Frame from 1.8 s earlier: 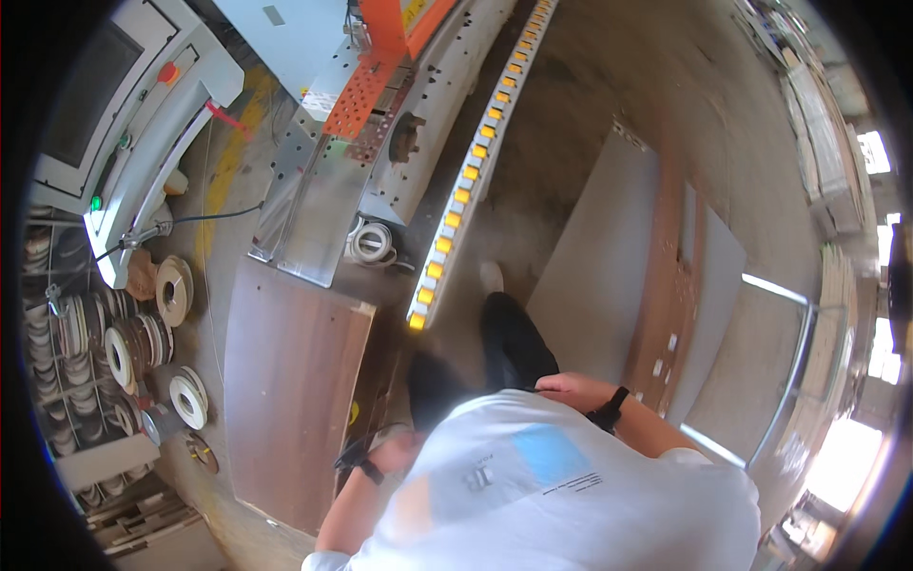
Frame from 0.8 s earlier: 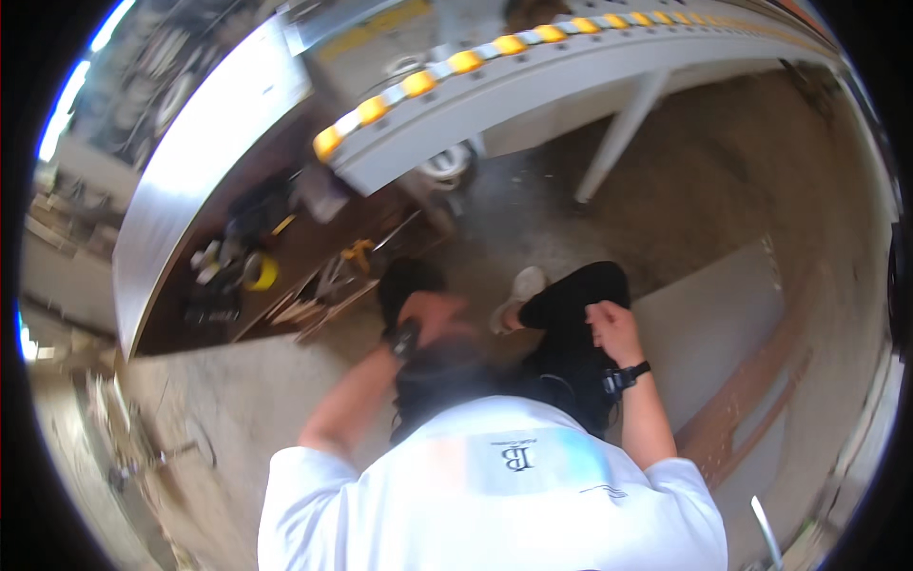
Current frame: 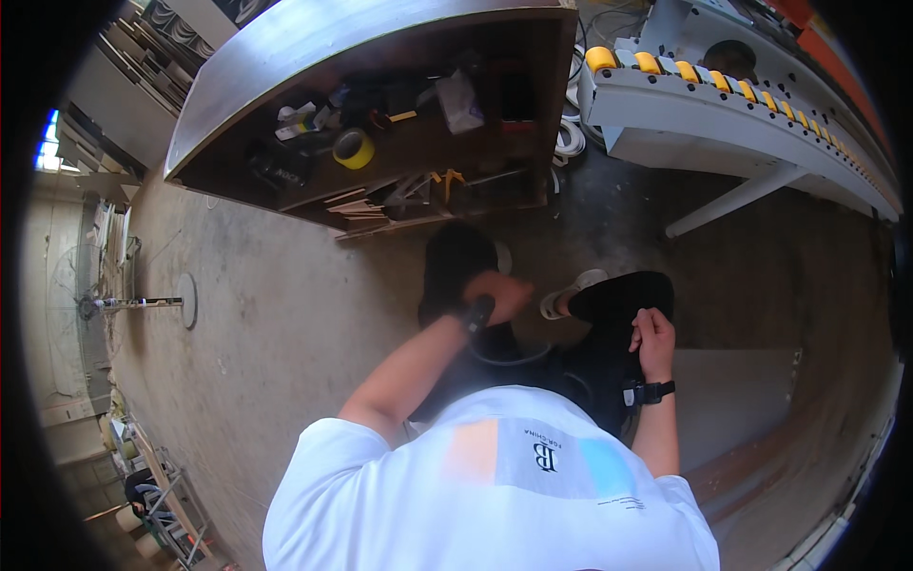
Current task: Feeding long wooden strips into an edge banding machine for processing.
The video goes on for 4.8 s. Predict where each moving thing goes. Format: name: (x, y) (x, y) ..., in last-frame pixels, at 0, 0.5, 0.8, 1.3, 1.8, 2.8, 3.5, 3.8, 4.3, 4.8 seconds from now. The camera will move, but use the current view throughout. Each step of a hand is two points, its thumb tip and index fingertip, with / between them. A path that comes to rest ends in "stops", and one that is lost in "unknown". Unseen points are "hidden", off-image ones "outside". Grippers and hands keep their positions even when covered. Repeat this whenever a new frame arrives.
long walnut-finish wooden strip: hidden hidden hidden (768, 480) (768, 480) (734, 521) (783, 550) hidden hidden (645, 123)
left hand: (517, 299)/(515, 296) (543, 277)/(538, 277) (580, 284)/(576, 281) (606, 276)/(604, 270) (561, 280)/(563, 274) (540, 263)/(545, 253) (605, 286)/(608, 281) (707, 278)/(723, 274) (820, 352)/(861, 378) (820, 389)/(857, 437)
right hand: (640, 306)/(635, 322) (648, 294)/(642, 307) (660, 319)/(651, 326) (661, 469)/(670, 480) (615, 493)/(627, 507) (599, 489)/(613, 503) outside outside unknown

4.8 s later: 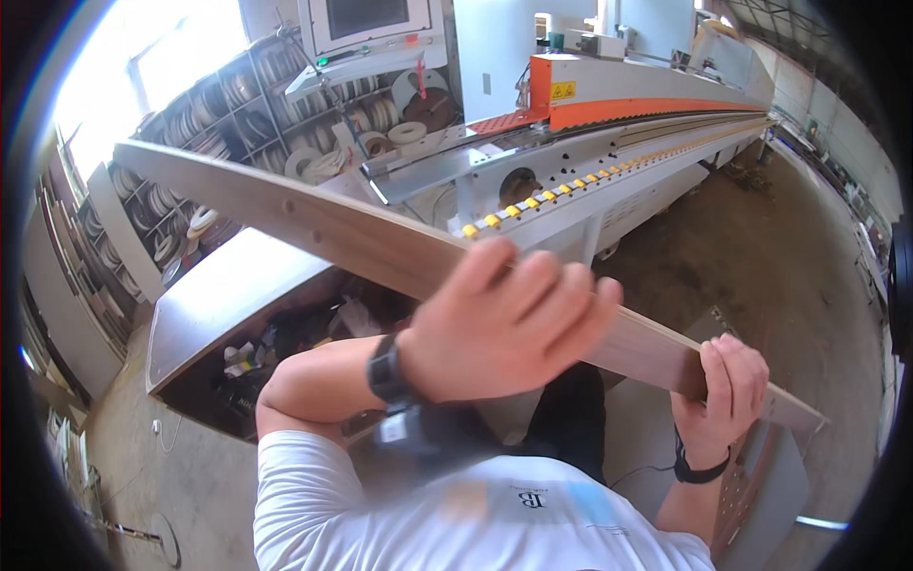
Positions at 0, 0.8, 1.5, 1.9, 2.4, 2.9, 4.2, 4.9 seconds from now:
long walnut-finish wooden strip: (464, 274) (416, 305) (292, 225) (309, 209) (322, 199) (343, 191) (324, 202) (370, 178)
left hand: (556, 296)/(594, 282) (433, 328)/(435, 268) (340, 217)/(342, 203) (408, 174)/(404, 171) (415, 164)/(407, 165) (446, 154)/(433, 145) (391, 179)/(362, 180) (393, 181)/(364, 182)
right hand: (699, 359)/(707, 338) (572, 283)/(550, 267) (556, 380)/(558, 373) (561, 384)/(562, 385) (566, 382)/(565, 385) (570, 376)/(566, 379) (584, 381)/(581, 384) (584, 380)/(581, 383)

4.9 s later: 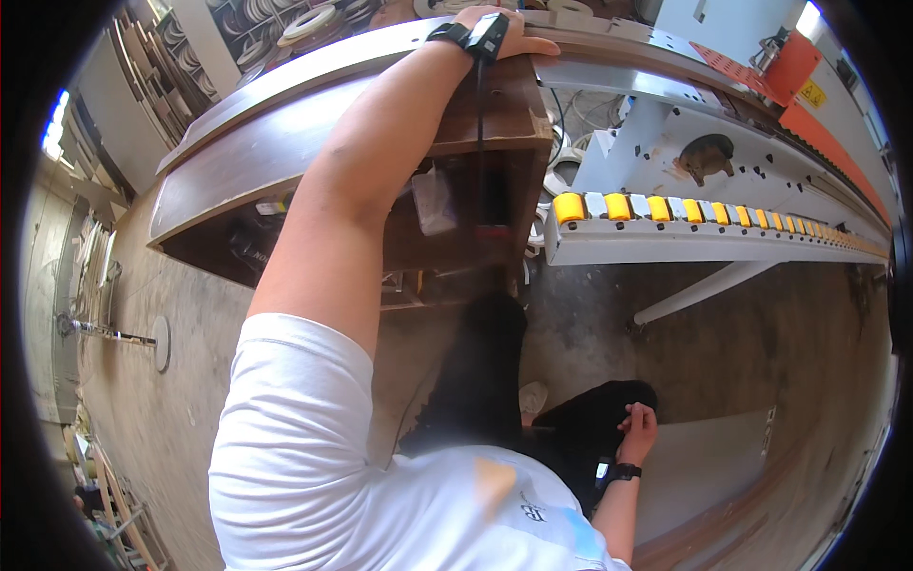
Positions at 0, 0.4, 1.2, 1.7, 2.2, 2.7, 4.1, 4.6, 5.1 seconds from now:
long walnut-finish wooden strip: (521, 36) (571, 48) (626, 52) (677, 67) (718, 87) (744, 99) hidden hidden hidden
long walnut-finish strip with drilled holes: (717, 567) (717, 567) (717, 567) (717, 567) (717, 567) (717, 567) (717, 567) (717, 567) outside
left hand: (559, 53)/(513, 37) (555, 50)/(509, 26) (541, 43)/(500, 23) (555, 52)/(503, 32) (554, 50)/(505, 30) (557, 49)/(506, 24) (508, 19)/(491, 11) (488, 20)/(477, 4) (543, 31)/(544, 9)
right hand: (638, 405)/(633, 404) (637, 405)/(632, 406) (636, 406)/(631, 406) (638, 404)/(634, 404) (638, 404)/(633, 405) (636, 405)/(631, 406) outside outside outside

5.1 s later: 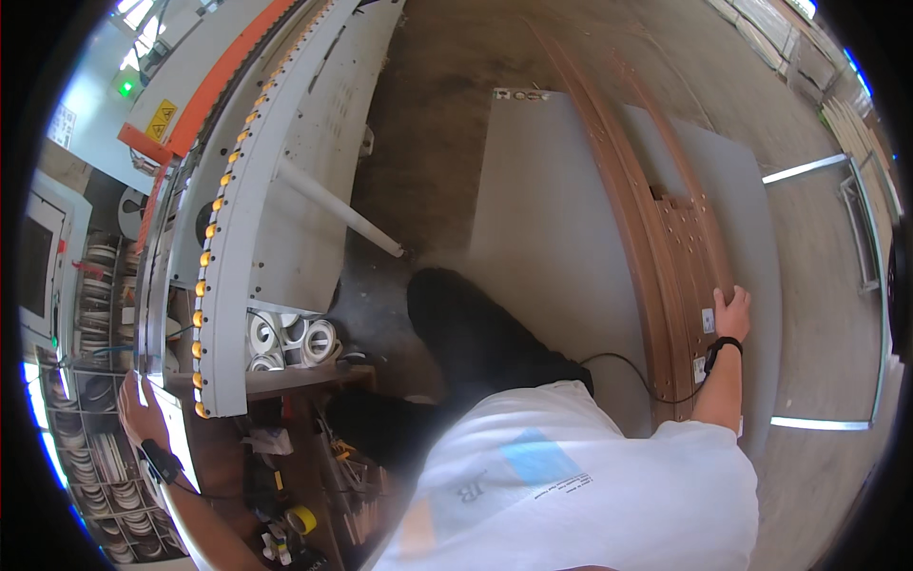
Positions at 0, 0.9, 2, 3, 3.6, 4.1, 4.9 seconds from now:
long walnut-finish strip with drilled holes: (702, 207) (446, 120) (328, 301) (326, 355) (270, 413) (180, 410) (163, 401)
left hand: (140, 378)/(129, 370) (324, 412)/(292, 357) (203, 467)/(212, 439) (220, 497)/(221, 469) (256, 451)/(227, 432) (178, 455)/(163, 441) (157, 353)/(157, 354)
right hand: (716, 289)/(735, 282) (694, 233)/(687, 176) (452, 199)/(424, 191) (500, 140)/(459, 130) (266, 346)/(243, 354) (379, 310)/(373, 299) (423, 308)/(426, 308)

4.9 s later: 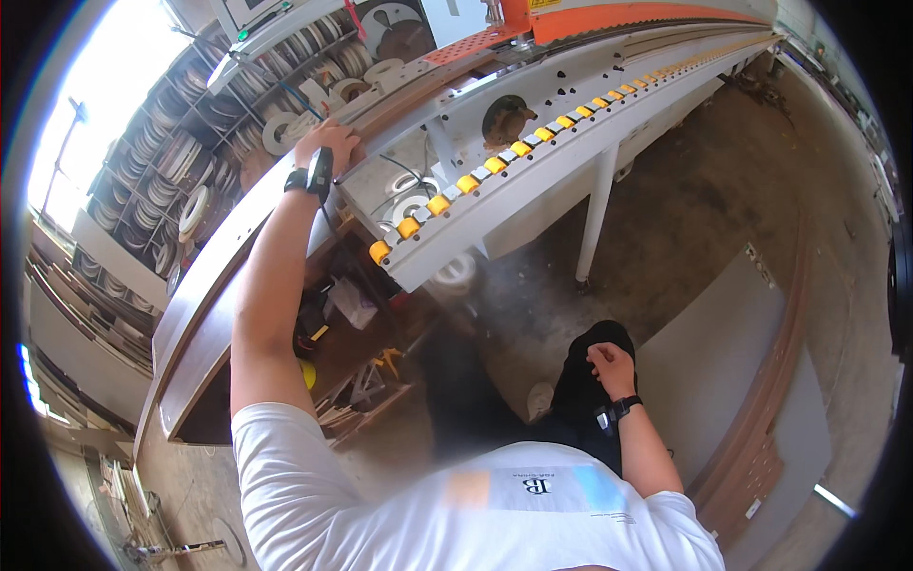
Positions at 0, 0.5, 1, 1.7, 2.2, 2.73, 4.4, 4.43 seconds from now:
long walnut-finish strip with drilled holes: (292, 171) (302, 156) (326, 141) (290, 176) (325, 150) (354, 130) (431, 84) (434, 82)
left hand: (355, 142)/(350, 142) (364, 124)/(359, 123) (402, 99)/(389, 87) (353, 134)/(318, 131) (346, 137)/(318, 132) stops

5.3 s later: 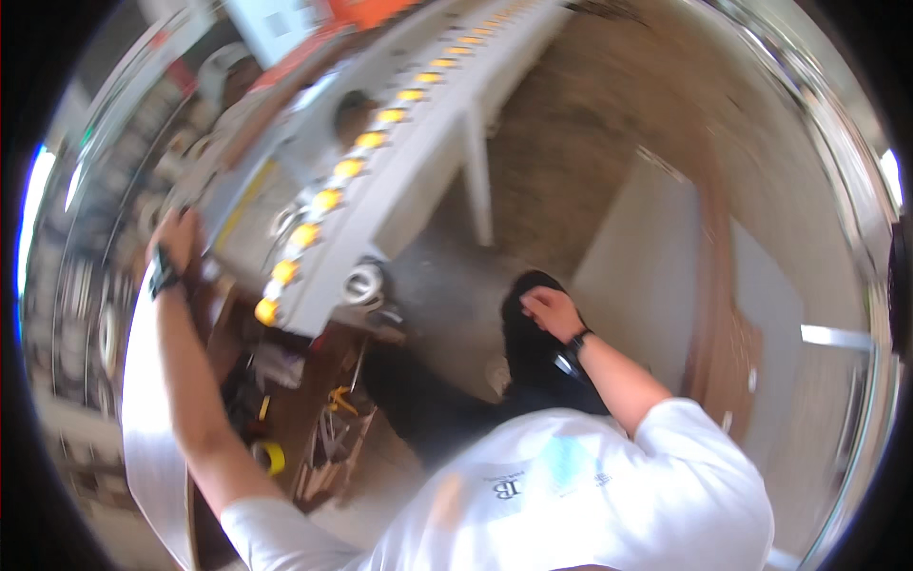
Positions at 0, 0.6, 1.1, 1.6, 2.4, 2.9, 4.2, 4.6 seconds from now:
long walnut-finish wooden strip: hidden (717, 320) (717, 320) (718, 332) (733, 287) (761, 192) (674, 46) (449, 252)
left hand: (196, 208)/(190, 210) (180, 208)/(171, 200) (181, 207)/(173, 199) (182, 208)/(175, 198) (182, 216)/(174, 207) (182, 215)/(170, 204) (417, 125)/(460, 26) (656, 371)/(729, 347)
right hand: (527, 297)/(525, 302) (684, 355)/(693, 351) (692, 416)/(711, 416) (697, 419)/(707, 424) (717, 393)/(737, 383) (792, 356)/(810, 336) (815, 336)/(836, 336) (763, 310)/(788, 317)

